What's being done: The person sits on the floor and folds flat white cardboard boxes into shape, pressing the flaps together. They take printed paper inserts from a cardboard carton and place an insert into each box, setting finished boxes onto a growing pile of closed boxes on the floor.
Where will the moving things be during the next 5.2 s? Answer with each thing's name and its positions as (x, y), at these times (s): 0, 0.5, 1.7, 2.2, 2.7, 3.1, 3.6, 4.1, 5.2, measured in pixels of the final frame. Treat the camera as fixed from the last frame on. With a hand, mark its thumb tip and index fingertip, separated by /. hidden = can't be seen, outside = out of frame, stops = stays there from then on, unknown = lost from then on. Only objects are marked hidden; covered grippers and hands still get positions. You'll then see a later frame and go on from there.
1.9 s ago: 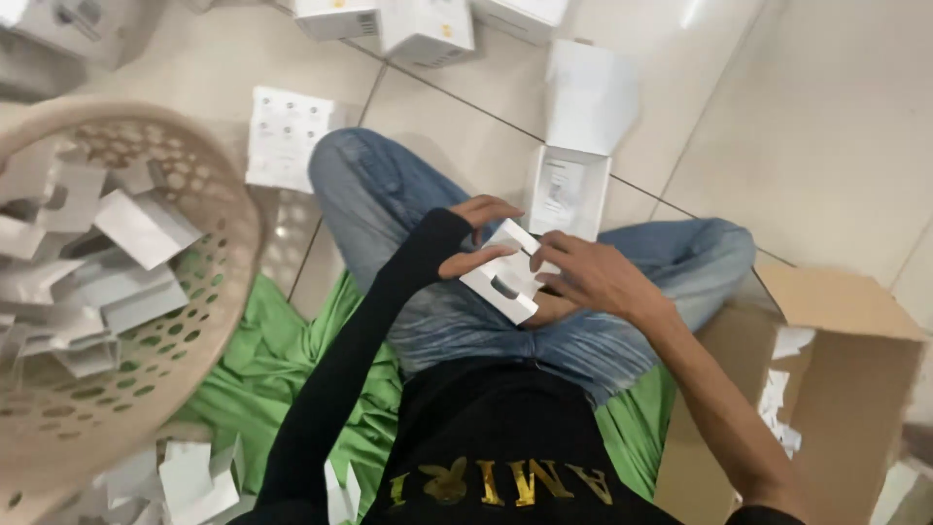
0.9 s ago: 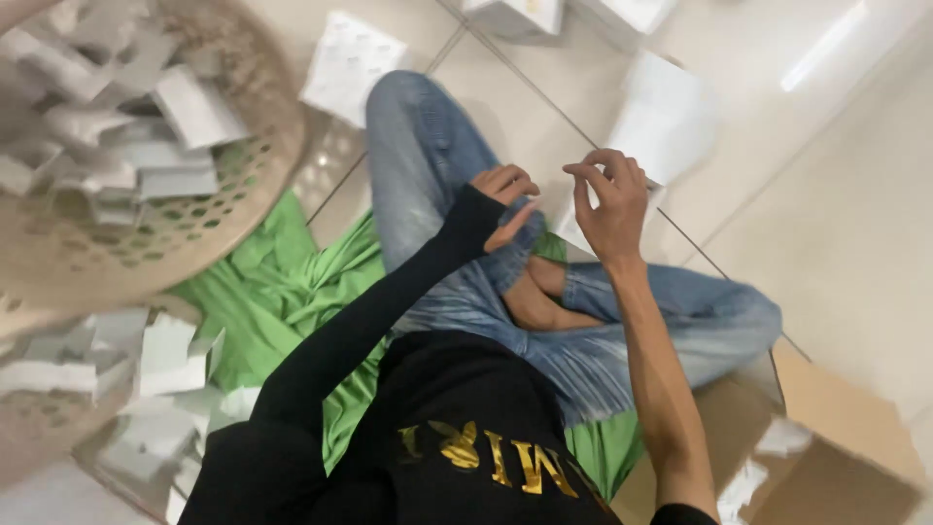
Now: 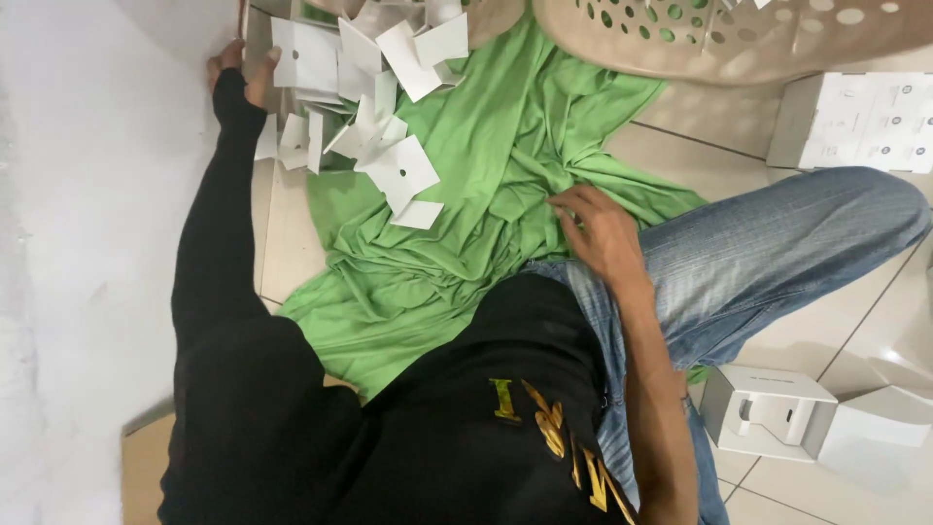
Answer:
white product box with QR picture: (770, 414) (770, 414) (770, 414) (770, 414) (770, 414) (770, 414) (790, 467) (809, 490) outside
white cardboard insert with round hole: (306, 57) (402, 95) (861, 334) outside outside outside outside outside outside
left hand: (272, 54)/(250, 52) (411, 134)/(417, 135) (814, 366)/(885, 282) outside outside outside outside outside outside
right hand: (562, 211)/(556, 197) (532, 209)/(543, 166) (801, 374)/(792, 340) outside outside outside outside outside outside

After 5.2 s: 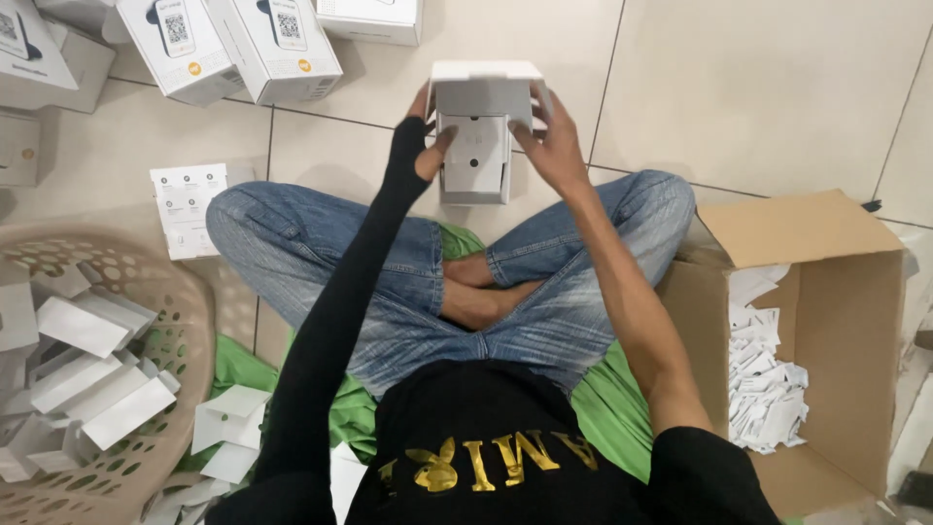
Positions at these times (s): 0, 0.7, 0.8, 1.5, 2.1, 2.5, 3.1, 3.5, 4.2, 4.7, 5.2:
white product box with QR picture: (477, 149) (499, 158) (503, 163) (518, 115) outside stops
white product box with QR picture: (370, 17) (370, 17) (370, 17) (370, 17) (370, 17) (370, 17) (509, 50) (526, 86) (504, 82) (476, 87) (494, 113)
left hand: (457, 131)/(438, 78) (479, 166)/(461, 108) (475, 165)/(458, 105) (497, 138)/(471, 79) (604, 107)/(616, 25) (457, 32)/outside (488, 119)/(453, 92) (498, 134)/(463, 82) (471, 108)/(436, 102) (466, 118)/(428, 109) (482, 137)/(458, 112)
right hand: (512, 124)/(526, 78) (521, 159)/(529, 109) (532, 169)/(545, 112) (538, 136)/(554, 80) (585, 139)/(596, 99) (491, 52)/(488, 10) (533, 92)/(566, 59) (552, 124)/(577, 103) (562, 78)/(577, 56) (515, 124)/(523, 109) (520, 127)/(535, 107)

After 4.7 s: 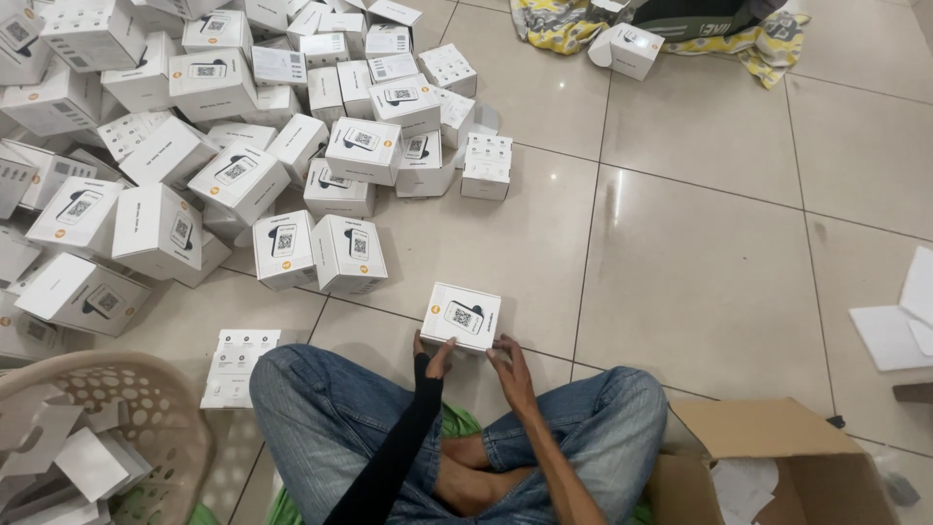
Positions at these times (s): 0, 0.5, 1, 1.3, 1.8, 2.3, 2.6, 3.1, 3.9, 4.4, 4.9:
white product box with QR picture: (461, 319) (475, 338) (483, 348) (486, 326) (480, 361) (450, 353) stops
left hand: (451, 344)/(421, 335) (464, 359)/(445, 337) (468, 365)/(436, 353) (457, 378)/(463, 342) (446, 295)/(443, 268) (583, 381)/(596, 334) (749, 509)/(800, 487) outside/(829, 523) outside outside outside
right hand: (492, 351)/(499, 338) (495, 354)/(508, 337) (497, 374)/(515, 359) (532, 379)/(525, 368) (480, 423)/(479, 394) (668, 488)/(669, 464) outside outside outside outside outside

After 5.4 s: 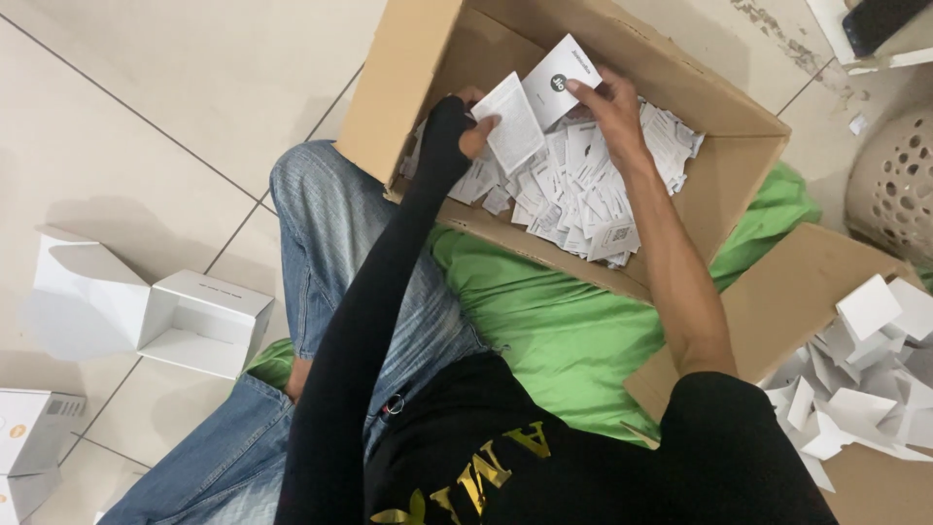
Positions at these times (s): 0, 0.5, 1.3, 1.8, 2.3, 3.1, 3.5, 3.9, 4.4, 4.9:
bunch of printed paper leaflets: (510, 124) (506, 96) (512, 98) (519, 113) (537, 128) (335, 180) (290, 251) (287, 295) (221, 299) (209, 296)
paper leaflet with round black logo: (561, 82) (542, 123) hidden hidden hidden hidden hidden hidden hidden hidden
left hand: (498, 120)/(490, 116) (490, 127)/(500, 122) (490, 111)/(475, 62) (504, 119)/(505, 95) (515, 109)/(524, 110) (312, 189)/(308, 162) (249, 272)/(248, 249) (248, 319)/(242, 302) (214, 305)/(204, 295) (124, 507)/(78, 517)
right hand: (567, 90)/(568, 78) (556, 103)/(555, 87) (579, 104)/(576, 92) (560, 157)/(569, 163) (577, 129)/(580, 109) (484, 184)/(477, 173) (476, 158)/(474, 152) (462, 136)/(465, 126) (166, 330)/(153, 323) (27, 494)/(26, 495)

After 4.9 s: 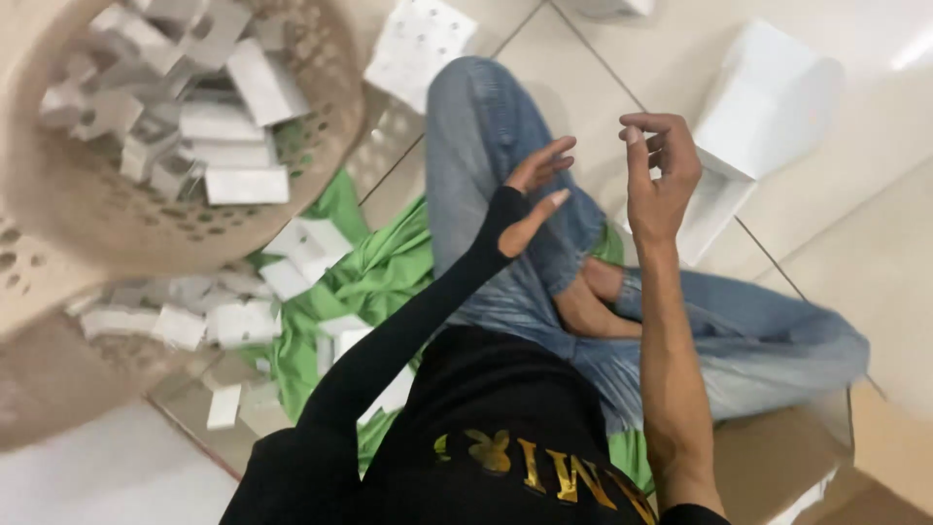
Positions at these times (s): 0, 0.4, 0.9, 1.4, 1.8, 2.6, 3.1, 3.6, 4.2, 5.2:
white cardboard insert with slot: (265, 82) (265, 82) (265, 82) (241, 74) (466, 212) (663, 245) (658, 229) (635, 210) (635, 210) hidden
white cardboard insert with round hole: (308, 248) (308, 248) (308, 214) (339, 246) (339, 246) (339, 246) (339, 246) (339, 246) (410, 256) (682, 212)
left hand: (561, 194)/(559, 143) (260, 258)/(224, 248) (283, 258)/(266, 225) (262, 114)/(241, 93) (394, 180)/(418, 164) (661, 227)/(678, 212) (610, 204)/(630, 163) (297, 278)/(273, 256) (384, 291)/(360, 218) (649, 215)/(654, 140)
right hand: (628, 131)/(623, 126) (272, 236)/(243, 191) (344, 222)/(345, 187) (317, 188)/(301, 165) (500, 239)/(526, 151) (695, 264)/(715, 234) (657, 227)/(682, 192) (374, 242)/(347, 217) (451, 276)/(442, 197) (706, 249)/(752, 196)

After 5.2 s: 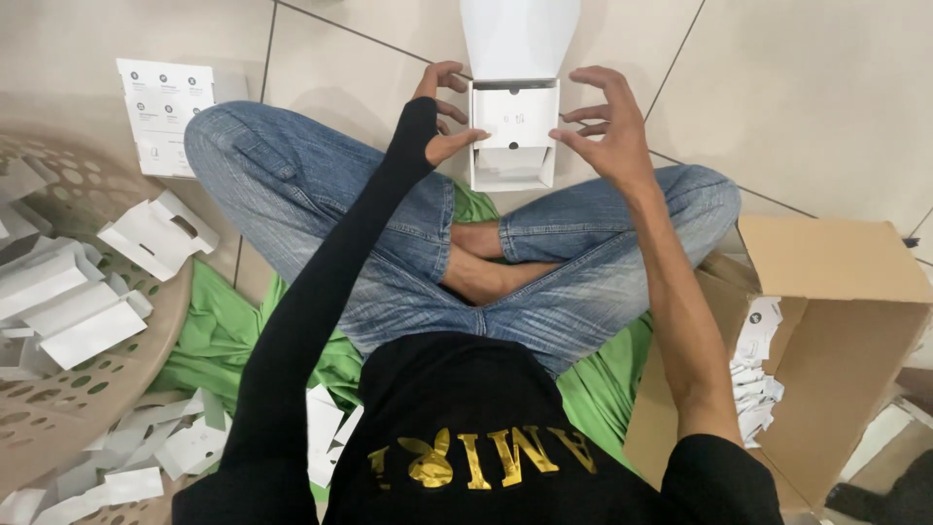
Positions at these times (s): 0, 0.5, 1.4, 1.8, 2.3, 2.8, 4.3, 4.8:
white product box with QR picture: (513, 136) (495, 119) (512, 131) (525, 125) (544, 94) outside stops
white product box with QR picture: outside outside outside outside outside outside outside (508, 131)
white cardboard insert with round hole: (513, 122) (493, 121) hidden hidden hidden hidden hidden hidden
left hand: (485, 139)/(457, 62) (478, 76)/(458, 11) (448, 129)/(443, 67) (510, 133)/(483, 66) (502, 143)/(484, 85) (644, 40)/outside outside (483, 107)/(478, 88)
right hand: (547, 149)/(559, 79) (539, 78)/(568, 24) (585, 147)/(598, 91) (545, 126)/(582, 76) (543, 153)/(566, 115) (674, 27)/outside (526, 112)/(533, 82) (545, 146)/(556, 134)

